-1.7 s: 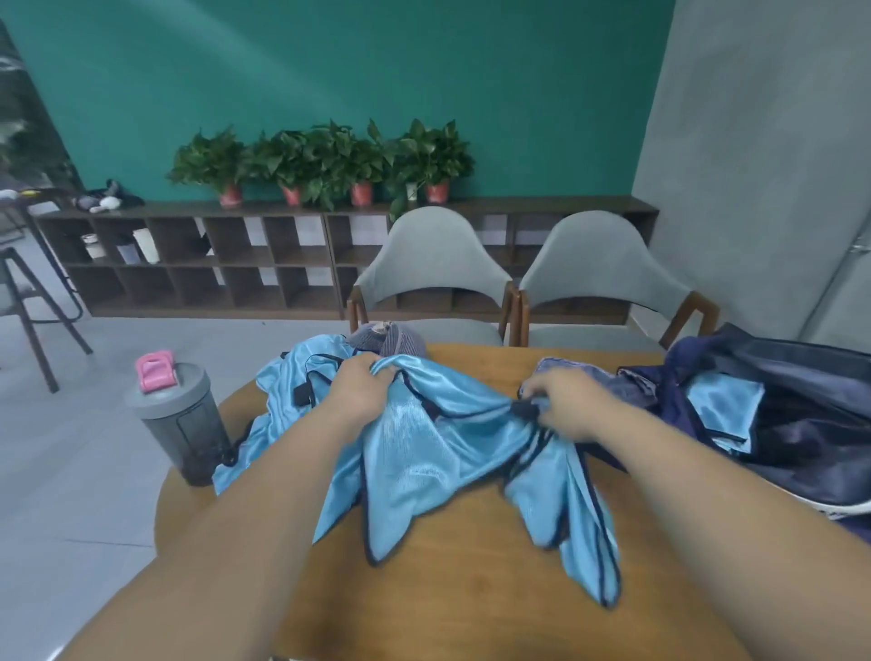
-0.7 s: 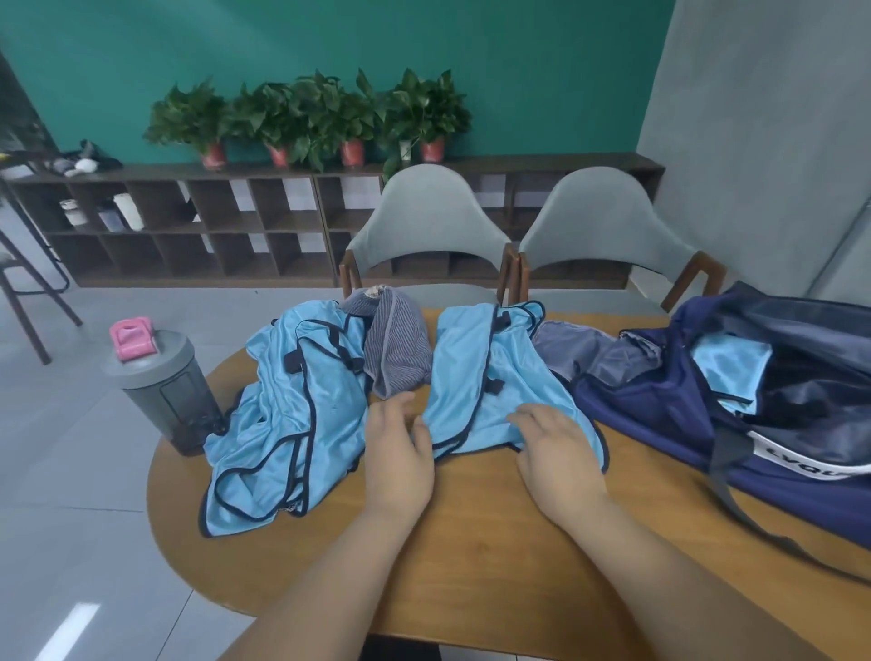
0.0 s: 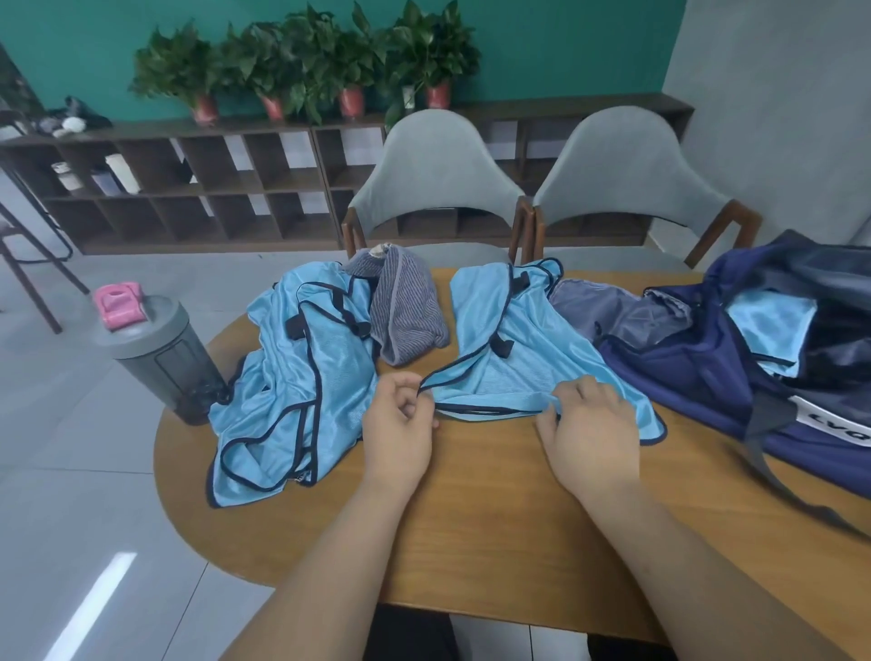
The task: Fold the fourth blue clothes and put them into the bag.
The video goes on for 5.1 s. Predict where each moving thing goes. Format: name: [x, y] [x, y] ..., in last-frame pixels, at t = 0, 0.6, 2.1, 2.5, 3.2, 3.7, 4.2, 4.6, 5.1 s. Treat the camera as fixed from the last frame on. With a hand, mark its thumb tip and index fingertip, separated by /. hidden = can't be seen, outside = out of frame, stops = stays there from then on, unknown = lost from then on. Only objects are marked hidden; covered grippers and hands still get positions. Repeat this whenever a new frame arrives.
light blue sports vest with dark trim: [524, 357] [530, 353] [513, 355] [511, 359] [505, 357] [520, 352] [541, 238] [556, 181] [575, 213]
left hand: [423, 391]/[420, 382] [429, 388]/[422, 385] [416, 380]/[413, 389] [404, 372]/[402, 379] [398, 375]/[392, 385] [413, 374]/[405, 383] [382, 199]/[371, 211] outside/[331, 65] outside
right hand: [557, 408]/[565, 406] [489, 411]/[476, 398] [611, 405]/[602, 378] [613, 405]/[620, 383] [613, 429]/[609, 408] [659, 390]/[662, 364] [746, 155]/[733, 143] outside outside

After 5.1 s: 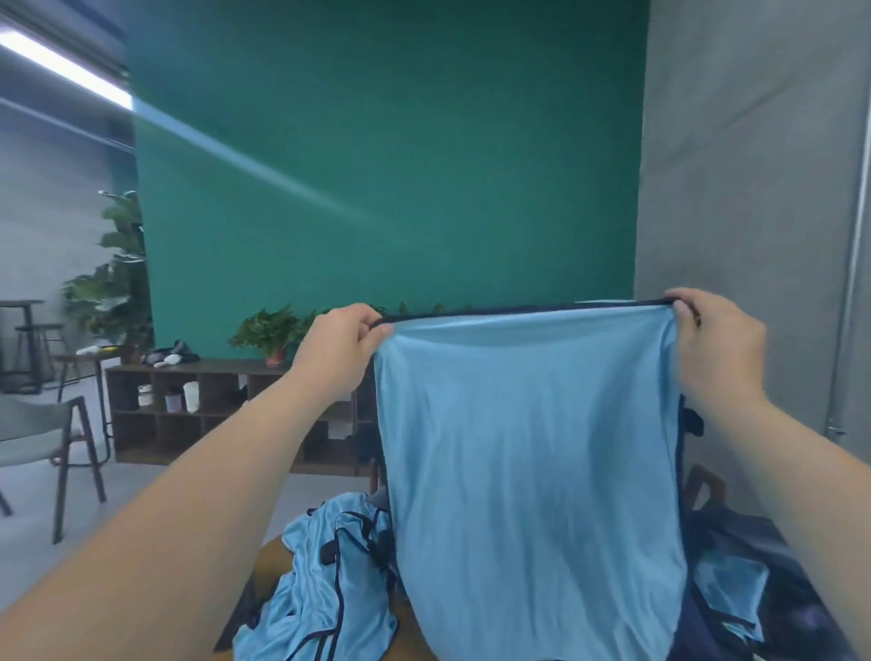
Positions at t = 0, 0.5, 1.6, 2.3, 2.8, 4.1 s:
light blue sports vest with dark trim: [528, 484] [503, 510] [489, 543] [504, 408] [510, 454] [500, 526]
left hand: [388, 322]/[377, 334] [369, 342]/[365, 345] [367, 393]/[364, 396] [365, 267]/[362, 272] [370, 283]/[368, 286] [390, 555]/[392, 551]
right hand: [688, 303]/[671, 296] [647, 345]/[631, 342] [608, 391]/[610, 389] [662, 267]/[656, 269] [655, 277]/[653, 280] [622, 581]/[624, 580]

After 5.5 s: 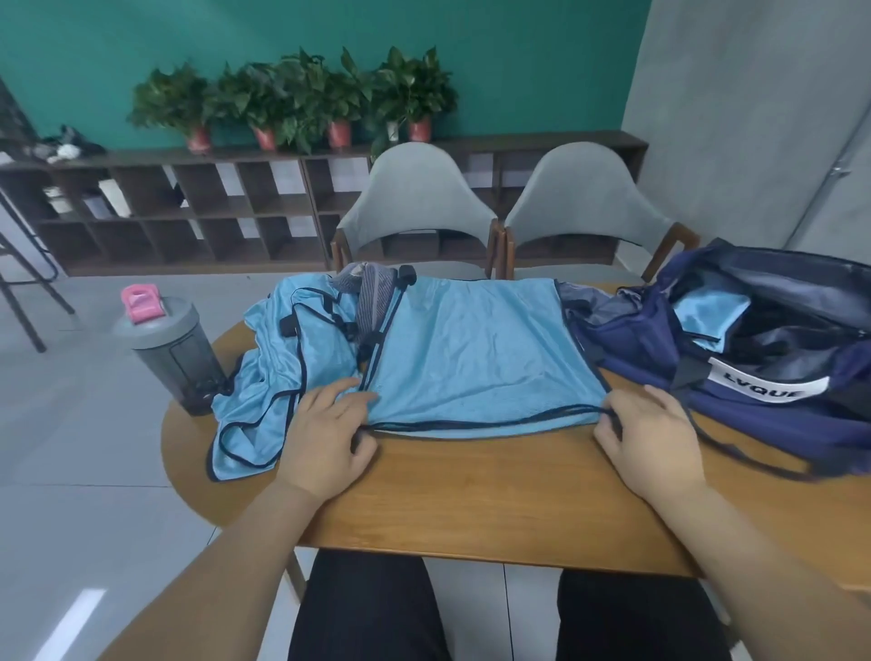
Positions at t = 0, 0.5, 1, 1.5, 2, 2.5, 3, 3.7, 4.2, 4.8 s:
light blue sports vest with dark trim: [476, 357] [479, 373] [493, 419] [489, 431] [504, 450] [501, 489] stops
left hand: [362, 430]/[365, 419] [336, 434]/[332, 437] [336, 403]/[328, 417] [377, 422]/[361, 433] [384, 372]/[375, 393] [381, 447]/[370, 432] [455, 417]/[448, 384] [438, 418]/[429, 387] [407, 435]/[395, 426] [401, 420]/[392, 420]
right hand: [613, 416]/[615, 418] [626, 430]/[624, 427] [668, 397]/[674, 395] [601, 413]/[611, 411] [606, 378]/[615, 379] [608, 430]/[614, 421] [550, 397]/[553, 378] [556, 386]/[553, 379] [580, 427]/[588, 415] [599, 423]/[602, 420]

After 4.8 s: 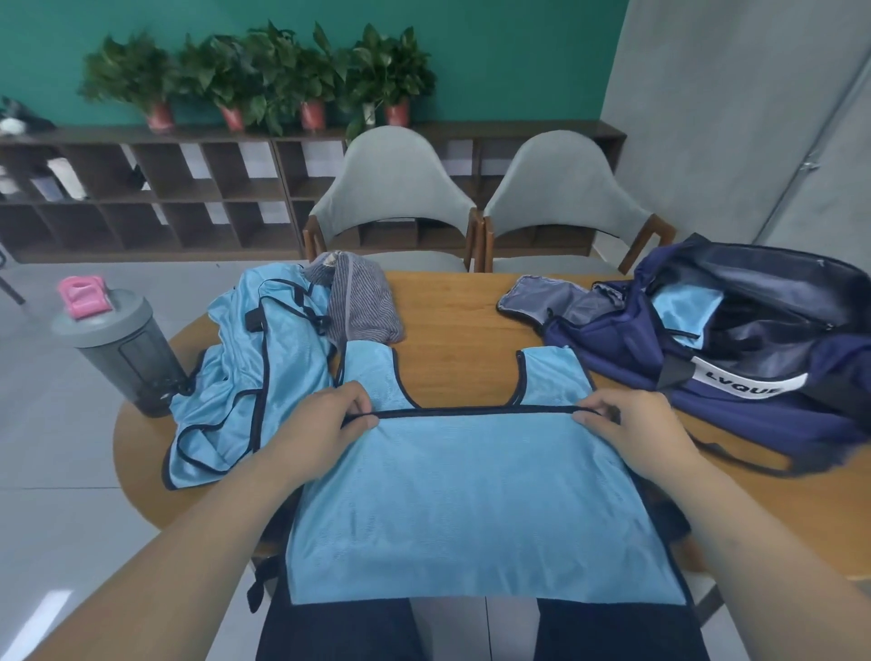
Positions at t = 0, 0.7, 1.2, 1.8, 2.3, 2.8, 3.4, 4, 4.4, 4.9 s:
light blue sports vest with dark trim: [482, 493] [482, 495] [470, 459] [467, 449] [466, 444] [468, 441] [465, 455] [453, 455] [453, 449] [459, 456]
left hand: [375, 419]/[366, 420] [350, 416]/[355, 406] [348, 386]/[358, 363] [344, 385]/[355, 362] [418, 391]/[384, 359] [427, 435]/[403, 395] [401, 449]/[381, 401] [509, 466]/[496, 410] [627, 572]/[613, 510] [611, 569]/[626, 552]
right hand: [577, 419]/[580, 416] [595, 405]/[597, 403] [574, 376]/[571, 374] [588, 390]/[581, 377] [506, 383]/[526, 355] [456, 439]/[472, 406] [539, 452]/[562, 415] [574, 396]/[566, 370] [578, 396]/[571, 365] [594, 389]/[595, 366]

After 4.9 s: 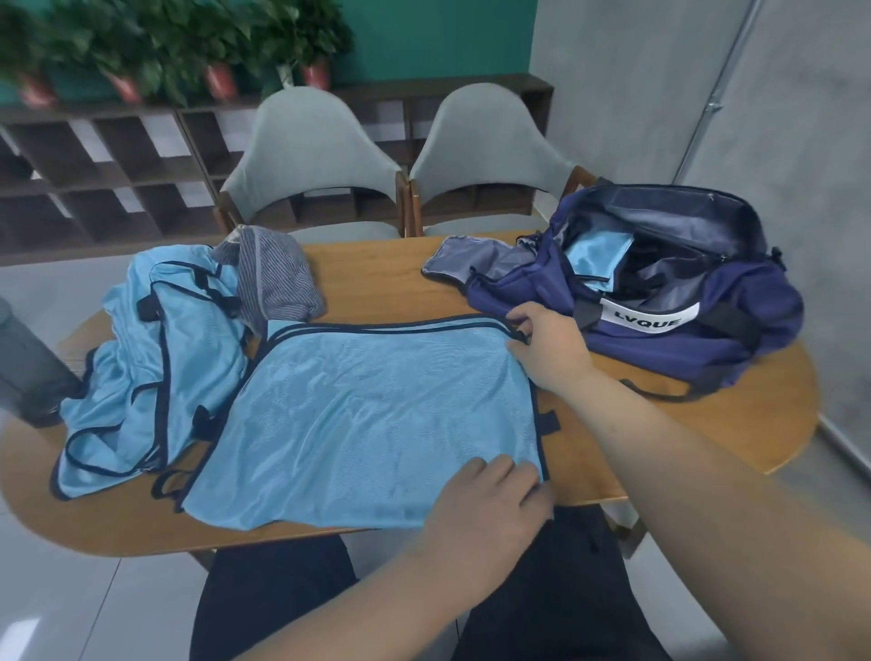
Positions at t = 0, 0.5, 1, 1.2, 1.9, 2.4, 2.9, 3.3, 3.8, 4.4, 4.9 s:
light blue sports vest with dark trim: [381, 423] [359, 429] [328, 442] [317, 444] [420, 400] [430, 389] [420, 384] [419, 384] [419, 387] [410, 392] [413, 393]
left hand: [526, 507]/[540, 490] [461, 414]/[447, 411] [235, 450]/[222, 463] [213, 482]/[189, 496] [304, 367]/[290, 351] [300, 381]/[282, 355] [302, 430]/[290, 394] [303, 407]/[291, 373] [381, 374]/[370, 334] [380, 385]/[358, 345] [385, 386]/[360, 341]
right hand: [512, 341]/[512, 318] [480, 298]/[485, 277] [310, 311]/[318, 295] [321, 337]/[308, 327] [427, 363]/[448, 342] [339, 380]/[334, 354] [322, 380]/[328, 349] [335, 369]/[328, 344] [430, 360]/[428, 326] [421, 374]/[421, 336] [388, 323]/[393, 308]

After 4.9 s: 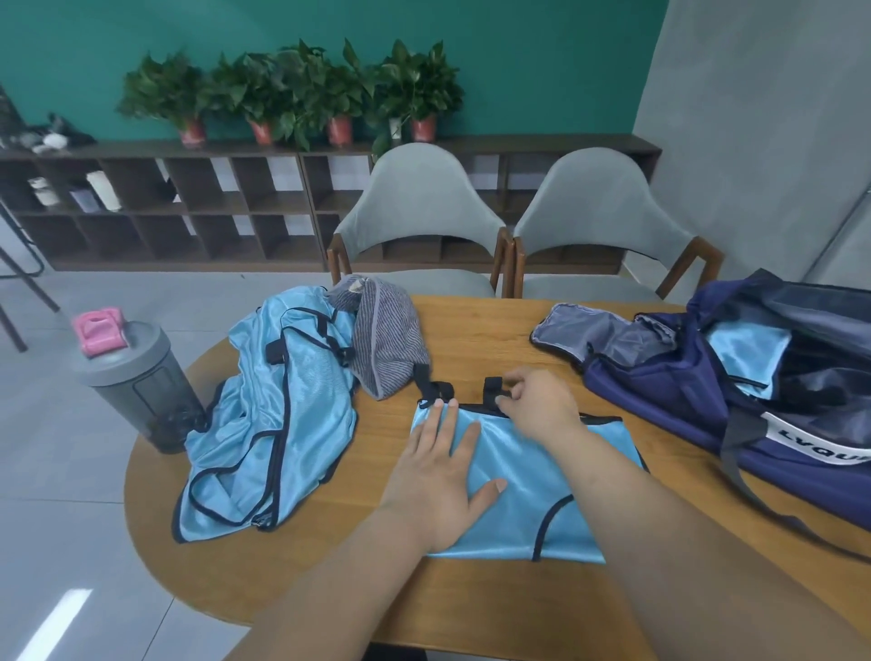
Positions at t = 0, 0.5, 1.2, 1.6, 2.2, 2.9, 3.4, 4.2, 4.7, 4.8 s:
left hand: [502, 474]/[473, 415] [500, 471]/[473, 413] [481, 464]/[463, 433] [473, 461]/[451, 428] [498, 477]/[472, 413] [547, 514]/[532, 445] [659, 611]/[635, 545] [678, 619]/[667, 609] [662, 553]/[676, 546] [644, 533]/[667, 526]
right hand: [500, 397]/[504, 380] [516, 372]/[505, 354] [458, 391]/[449, 371] [459, 394]/[440, 368] [550, 444]/[539, 428] [602, 448]/[601, 424] [616, 452]/[623, 439] [627, 453]/[638, 432] [637, 427]/[649, 411] [629, 409]/[639, 390]

